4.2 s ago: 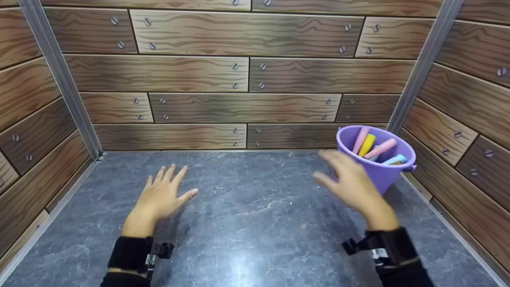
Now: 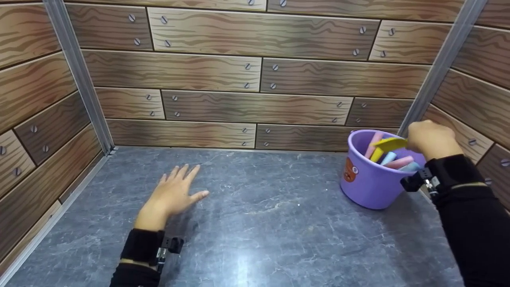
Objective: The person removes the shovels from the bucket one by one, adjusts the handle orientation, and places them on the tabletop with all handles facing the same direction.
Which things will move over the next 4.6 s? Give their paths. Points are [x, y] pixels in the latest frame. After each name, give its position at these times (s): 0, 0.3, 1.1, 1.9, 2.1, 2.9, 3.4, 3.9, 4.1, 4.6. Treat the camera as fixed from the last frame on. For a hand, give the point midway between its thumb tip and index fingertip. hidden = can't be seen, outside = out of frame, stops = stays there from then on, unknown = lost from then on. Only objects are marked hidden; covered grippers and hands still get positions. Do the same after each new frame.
yellow shovel with wooden handle: hidden [386, 124] [329, 146] [311, 158] [311, 157] [289, 161] [271, 165] [254, 174] stops

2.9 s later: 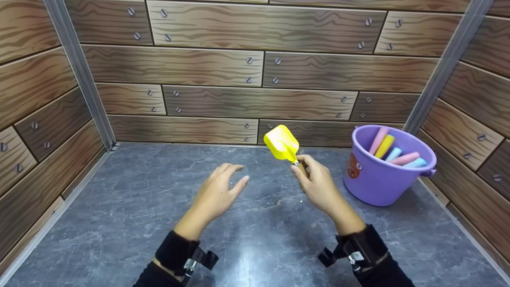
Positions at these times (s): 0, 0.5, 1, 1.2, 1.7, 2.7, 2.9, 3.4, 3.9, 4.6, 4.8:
yellow shovel with wooden handle: [292, 157] [273, 161] [255, 171] [255, 171] [252, 169] [236, 160] [229, 157] [201, 146] [192, 151] [186, 171] [183, 177]
left hand: [254, 175] [271, 178] [277, 182] [277, 183] [272, 180] [262, 170] [255, 166] [224, 155] [210, 165] [199, 189] [193, 194]
right hand: [298, 167] [281, 172] [266, 184] [266, 185] [264, 183] [262, 191] [265, 190] [268, 190] [285, 175] [289, 175] [289, 176]

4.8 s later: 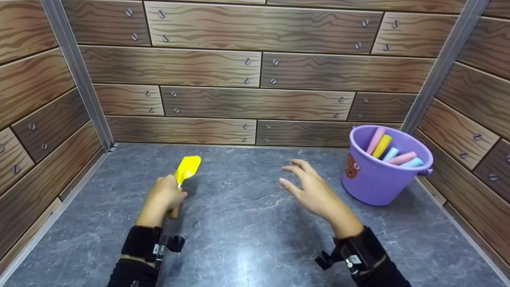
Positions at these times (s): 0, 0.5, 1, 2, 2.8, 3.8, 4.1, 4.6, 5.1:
yellow shovel with wooden handle: [181, 178] [175, 191] [174, 194] stops
left hand: [191, 194] [180, 203] [181, 205] stops
right hand: [287, 176] [287, 179] [287, 181] [294, 176] [306, 168] [356, 148] [372, 149] [375, 146] [375, 153]

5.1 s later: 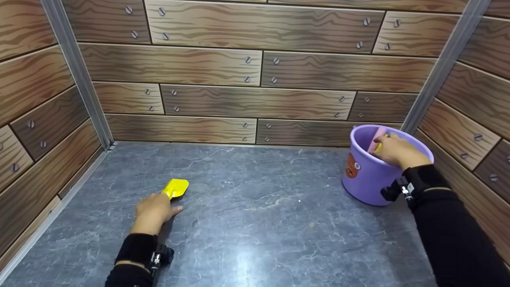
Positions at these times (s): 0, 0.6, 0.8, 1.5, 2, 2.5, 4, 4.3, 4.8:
green shovel with yellow handle: [379, 147] [380, 147] [382, 147] hidden hidden hidden [403, 125] [402, 121] [385, 124]
right hand: [376, 153] [375, 155] [379, 152] [382, 158] [392, 160] [391, 158] [420, 133] [417, 131] [393, 136]

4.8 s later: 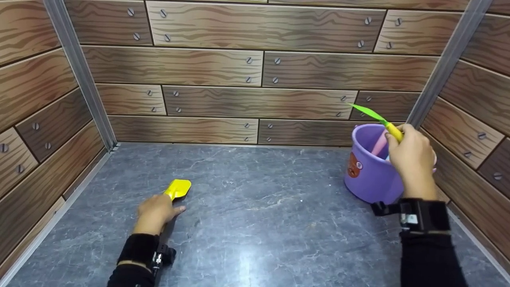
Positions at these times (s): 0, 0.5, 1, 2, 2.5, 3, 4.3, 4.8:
green shovel with yellow handle: [386, 124] [377, 130] [378, 130] [369, 130] [353, 132] [331, 138] [293, 155] [272, 167]
left hand: [185, 208] [186, 207] [186, 207] [186, 207] [186, 207] [186, 207] [243, 182] [268, 185]
right hand: [395, 135] [385, 141] [384, 140] [372, 145] [358, 146] [338, 151] [301, 169] [283, 181]

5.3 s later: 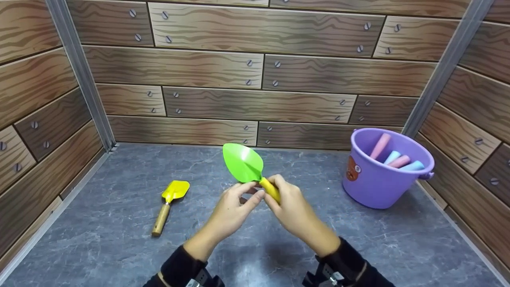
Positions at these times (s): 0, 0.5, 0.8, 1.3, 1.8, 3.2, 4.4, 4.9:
green shovel with yellow handle: [259, 178] [246, 185] [244, 184] [228, 175] [230, 174] [216, 180] [200, 200] [200, 203]
left hand: [272, 189] [271, 190] [268, 189] [253, 180] [256, 178] [232, 193] [207, 212] [207, 213]
right hand: [271, 192] [261, 200] [258, 200] [255, 203] [256, 208] [271, 196] [277, 192] [276, 194]

